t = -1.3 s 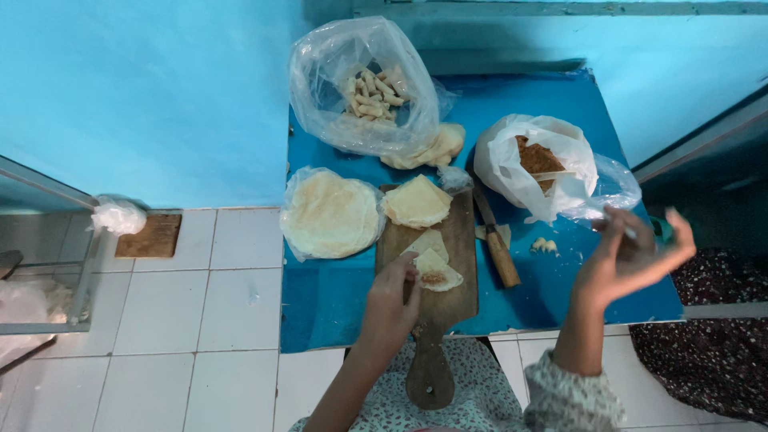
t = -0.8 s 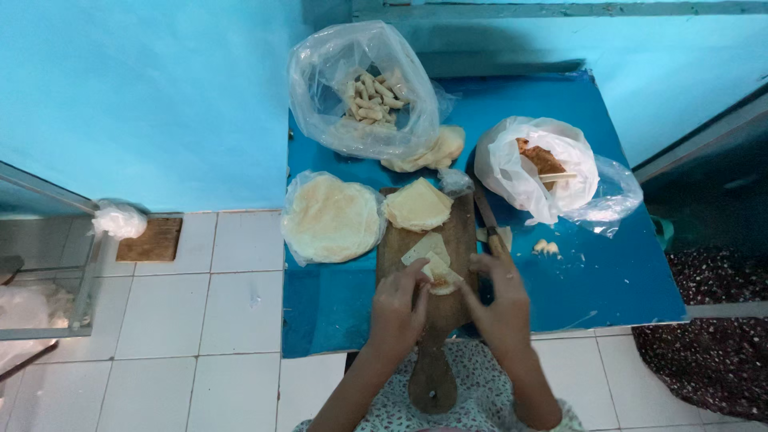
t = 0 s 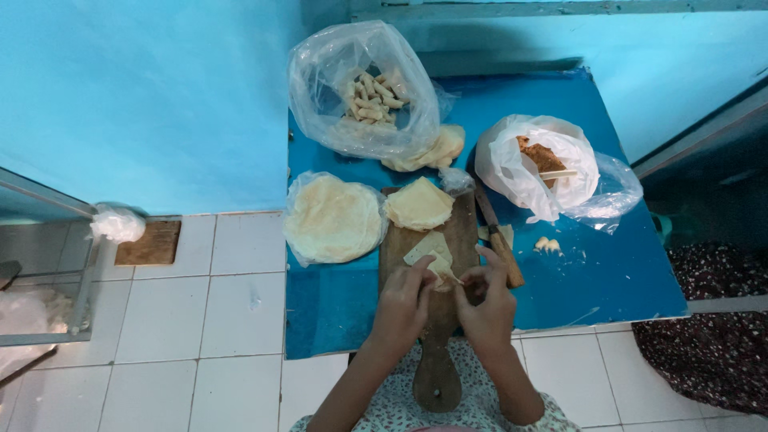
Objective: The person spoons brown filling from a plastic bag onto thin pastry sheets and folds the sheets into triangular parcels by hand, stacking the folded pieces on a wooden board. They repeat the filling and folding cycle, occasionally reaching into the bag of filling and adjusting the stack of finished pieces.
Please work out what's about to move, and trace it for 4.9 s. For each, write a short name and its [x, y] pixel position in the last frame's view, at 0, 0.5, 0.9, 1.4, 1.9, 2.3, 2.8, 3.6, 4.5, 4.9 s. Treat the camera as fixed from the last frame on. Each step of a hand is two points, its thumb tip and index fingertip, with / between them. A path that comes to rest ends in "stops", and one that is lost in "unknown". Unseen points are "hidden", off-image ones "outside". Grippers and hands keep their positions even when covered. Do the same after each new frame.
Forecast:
thin pastry sheet with brown filling: [442, 275] [438, 270] [439, 269] [439, 268] [438, 265] [436, 259] [436, 256] [435, 246] [438, 244] [441, 249]
left hand: [430, 286]/[430, 256] [428, 284]/[430, 262] [427, 293]/[433, 280] [425, 300]/[433, 282] [428, 284]/[431, 278] [427, 274]/[428, 269] [428, 282]/[434, 272] [424, 265]/[429, 260] [429, 256]/[432, 252] [430, 260]/[431, 254]
right hand: [454, 285]/[481, 249] [444, 290]/[467, 268] [449, 297]/[468, 265] [450, 285]/[454, 261] [446, 281]/[450, 256] [449, 272]/[451, 233] [450, 274]/[447, 241] [448, 267]/[439, 231] [452, 269]/[449, 250] [454, 268]/[455, 254]

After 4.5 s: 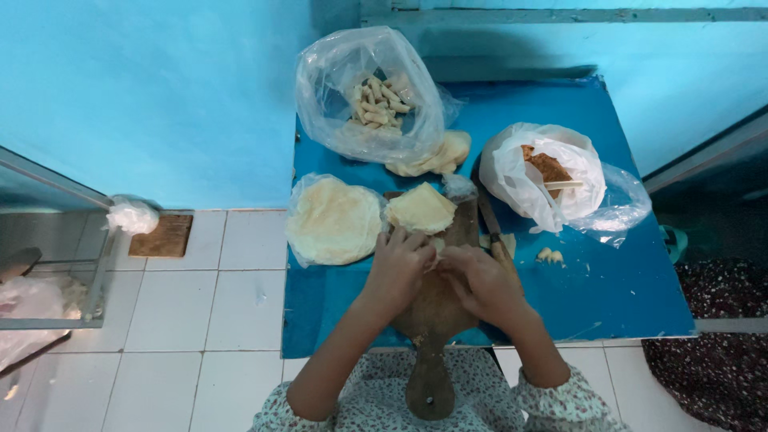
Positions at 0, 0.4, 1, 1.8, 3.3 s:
small white plastic spoon: hidden hidden hidden [544, 185] [569, 184]
left hand: [425, 264]/[428, 259] [426, 268]/[428, 261] [425, 258]/[426, 246] [385, 115]/[379, 91] [430, 271]/[418, 259]
right hand: [448, 277]/[445, 258] [450, 277]/[451, 262] [451, 273]/[465, 249] [590, 200]/[619, 182] [587, 202]/[618, 184]

